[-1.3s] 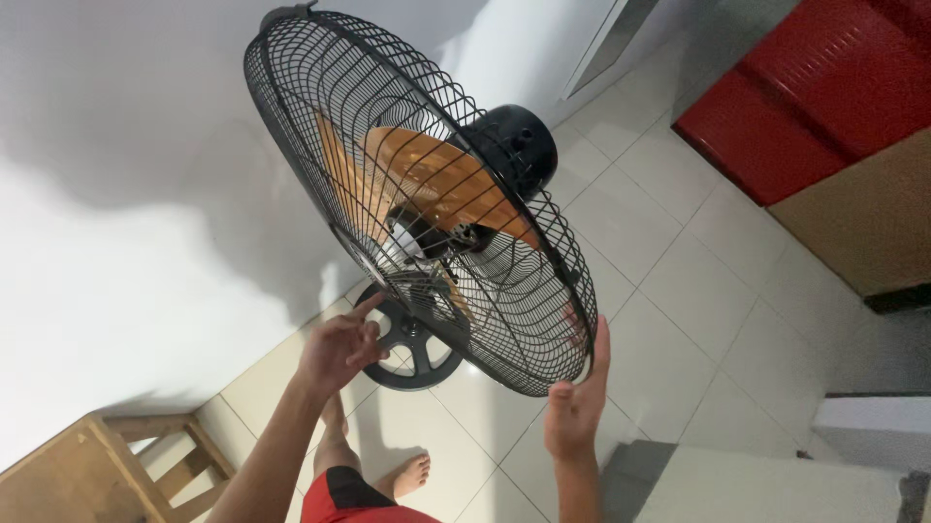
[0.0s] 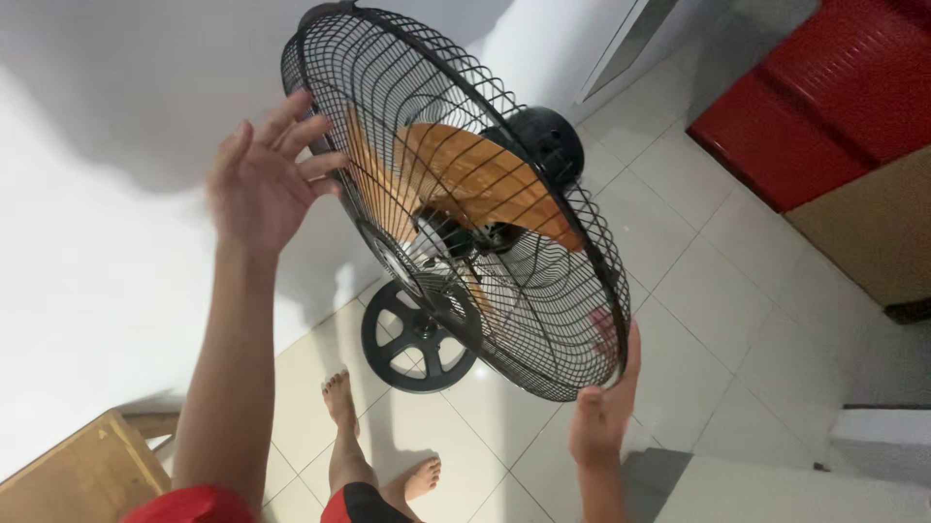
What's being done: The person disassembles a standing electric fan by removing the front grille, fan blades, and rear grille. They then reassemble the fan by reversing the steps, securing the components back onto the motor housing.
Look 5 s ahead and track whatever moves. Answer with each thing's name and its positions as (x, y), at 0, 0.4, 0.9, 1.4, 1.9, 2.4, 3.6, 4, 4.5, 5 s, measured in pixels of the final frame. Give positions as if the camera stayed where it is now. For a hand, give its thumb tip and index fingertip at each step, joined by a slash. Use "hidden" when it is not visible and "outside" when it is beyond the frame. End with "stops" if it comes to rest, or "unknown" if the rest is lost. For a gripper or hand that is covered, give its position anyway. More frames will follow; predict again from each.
black standing fan with orange blades: (458, 225) (443, 219) (459, 237) (466, 239) (456, 236) (463, 236) (466, 238) (460, 234) (415, 167) (429, 143)
left hand: (240, 131)/(301, 99) (330, 253)/(361, 239) (421, 348)/(430, 324) (428, 370)/(453, 325) (449, 351)/(498, 288) (295, 224)/(331, 200) (494, 433)/(526, 388) (368, 216)/(397, 200) (357, 256)/(378, 262) (388, 268)/(403, 260)
right hand: (598, 388)/(636, 328) (589, 381)/(627, 320) (587, 390)/(626, 324) (587, 396)/(628, 325) (587, 406)/(628, 332) (608, 400)/(643, 334) (610, 400)/(641, 323) (596, 390)/(634, 323) (591, 343)/(615, 302) (408, 309)/(437, 297)

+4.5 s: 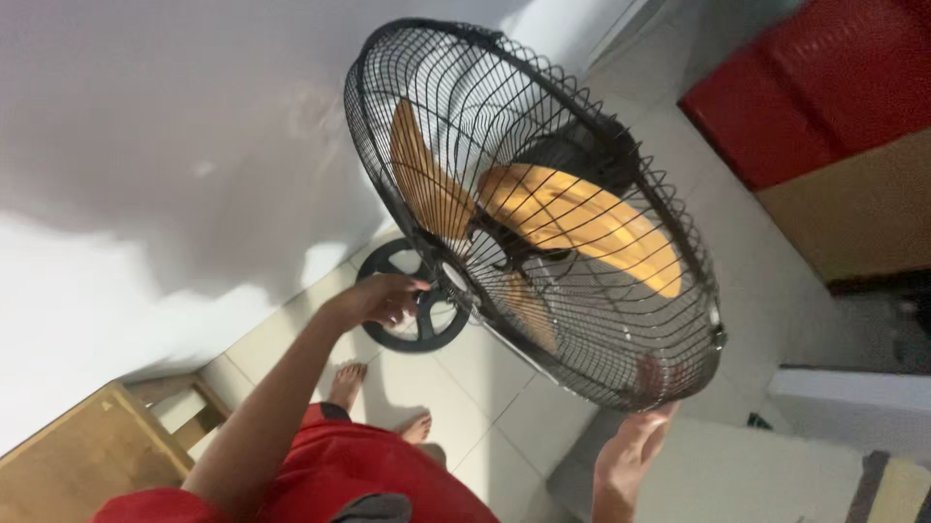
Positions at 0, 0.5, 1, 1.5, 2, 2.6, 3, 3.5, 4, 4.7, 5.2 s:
black standing fan with orange blades: (516, 232) (538, 215) stops
left hand: (411, 281)/(427, 285) (448, 301)/(457, 290) (441, 276)/(453, 266) (405, 278)/(418, 263) (357, 253)/(366, 237) (402, 280)/(413, 267) (462, 298)/(485, 292) (445, 181)/(483, 162) (429, 265)/(447, 273) (385, 172)/(409, 159) (499, 276)/(530, 273)
right hand: (663, 419)/(673, 370) (460, 340)/(483, 325) (478, 335)/(517, 324) (481, 230)/(532, 210) (400, 211)/(432, 174) (526, 288)/(567, 226) (506, 364)/(532, 323) (604, 383)/(631, 334) (521, 367)/(529, 326) (573, 398)/(588, 362) (541, 343)/(565, 295)

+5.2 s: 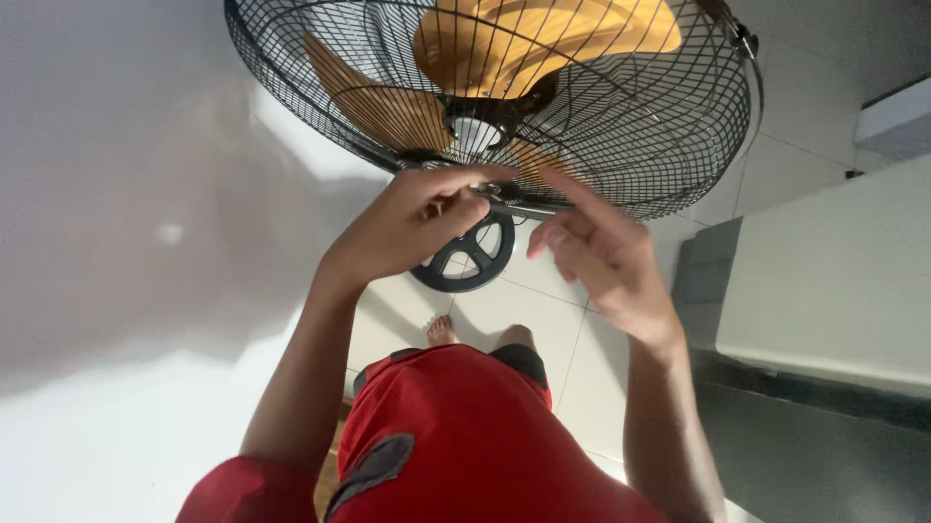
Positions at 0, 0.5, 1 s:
left hand: (476, 208)/(504, 183) (313, 167)/(310, 125) (442, 222)/(460, 204)
right hand: (559, 241)/(552, 179) (656, 252)/(672, 213) (554, 265)/(539, 237)

